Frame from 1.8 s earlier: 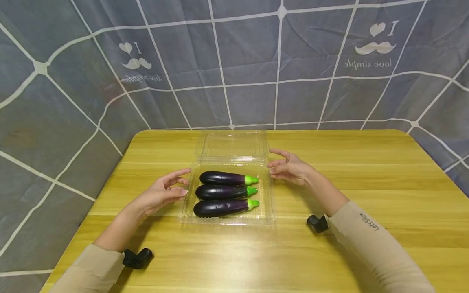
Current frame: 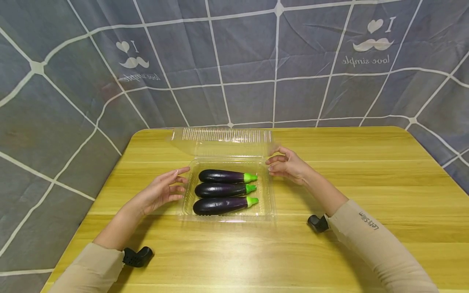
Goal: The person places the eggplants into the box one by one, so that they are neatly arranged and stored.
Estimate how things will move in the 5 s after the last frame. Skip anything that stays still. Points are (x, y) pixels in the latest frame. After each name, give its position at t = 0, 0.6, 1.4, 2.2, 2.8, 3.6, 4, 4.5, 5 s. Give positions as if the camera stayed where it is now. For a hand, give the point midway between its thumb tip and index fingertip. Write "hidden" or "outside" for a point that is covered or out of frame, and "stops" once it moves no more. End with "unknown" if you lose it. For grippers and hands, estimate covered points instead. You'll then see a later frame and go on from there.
clear plastic clamshell box: (228, 178) (227, 183) stops
left hand: (183, 171) (180, 169) (182, 175) (183, 178) (183, 178) (184, 179) (179, 176) (178, 195) (180, 195)
right hand: (268, 162) (269, 168) (270, 165) (268, 164) (270, 170) (269, 189) stops

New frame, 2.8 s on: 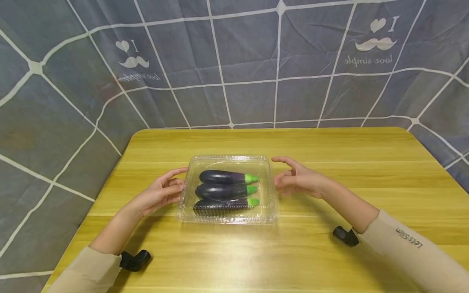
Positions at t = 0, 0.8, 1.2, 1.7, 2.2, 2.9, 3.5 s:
left hand: (184, 179) (184, 180) (179, 177) (178, 196) stops
right hand: (272, 171) (270, 190) stops

